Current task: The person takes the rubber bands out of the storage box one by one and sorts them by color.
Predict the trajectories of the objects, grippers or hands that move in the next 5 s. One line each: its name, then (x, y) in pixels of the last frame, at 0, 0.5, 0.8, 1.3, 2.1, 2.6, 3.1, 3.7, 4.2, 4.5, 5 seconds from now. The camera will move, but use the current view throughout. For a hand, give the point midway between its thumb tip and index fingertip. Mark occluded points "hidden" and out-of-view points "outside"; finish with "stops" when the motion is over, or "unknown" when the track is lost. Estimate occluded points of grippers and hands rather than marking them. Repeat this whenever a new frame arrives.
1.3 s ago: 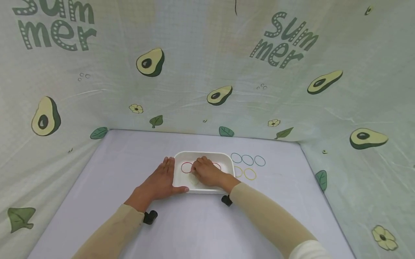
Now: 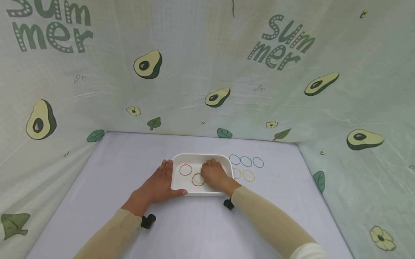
yellow rubber band: (200, 177) (201, 177) (209, 172) (237, 160) (263, 174) stops
right hand: (204, 174) (210, 171) (215, 168) (247, 157) (274, 172) (265, 165) (222, 158) (197, 172) (197, 176) (199, 178) (201, 176)

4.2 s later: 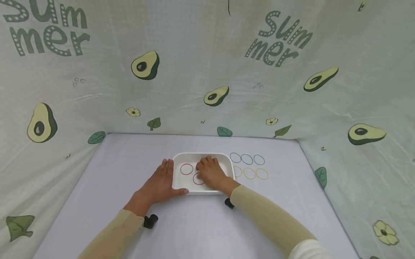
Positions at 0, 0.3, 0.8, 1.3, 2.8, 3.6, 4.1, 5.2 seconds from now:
red rubber band: (200, 178) (199, 179) (200, 180) (199, 175) (228, 166) (240, 182) (239, 184) (237, 186)
right hand: (198, 175) (199, 178) (201, 175) (206, 170) (236, 163) (248, 182) (248, 183) (215, 160)

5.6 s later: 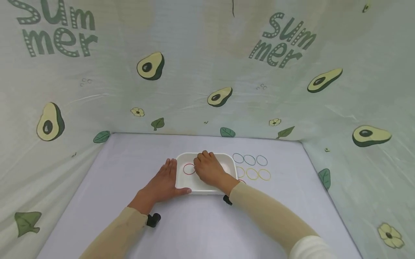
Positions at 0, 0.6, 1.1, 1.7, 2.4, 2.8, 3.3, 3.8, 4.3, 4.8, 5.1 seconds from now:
red rubber band: (189, 169) (189, 170) (194, 176) (194, 178) (201, 176) (209, 169) (228, 166) (245, 164) (255, 178) (255, 187) (255, 187)
right hand: (198, 167) (192, 175) (190, 175) (190, 178) (205, 169) (217, 165) (235, 161) (254, 160) (265, 174) (264, 184) (264, 185)

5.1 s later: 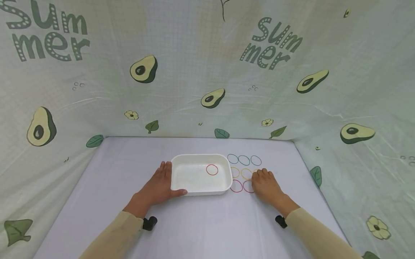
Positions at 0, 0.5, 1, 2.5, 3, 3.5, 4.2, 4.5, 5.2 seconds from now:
red rubber band: (212, 170) (212, 170) (212, 170) hidden hidden (207, 171) (210, 164) (220, 163) (253, 179)
right hand: (258, 184) (257, 174) (228, 157) (204, 168) (206, 169) (207, 166) (220, 158) (230, 158) (264, 176)

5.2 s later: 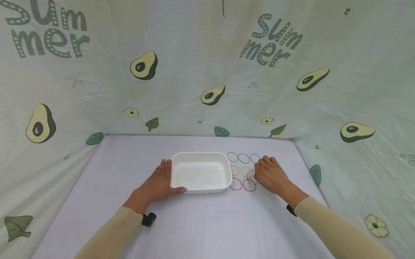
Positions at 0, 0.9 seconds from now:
red rubber band: (253, 177) (263, 185)
right hand: (263, 174) (274, 182)

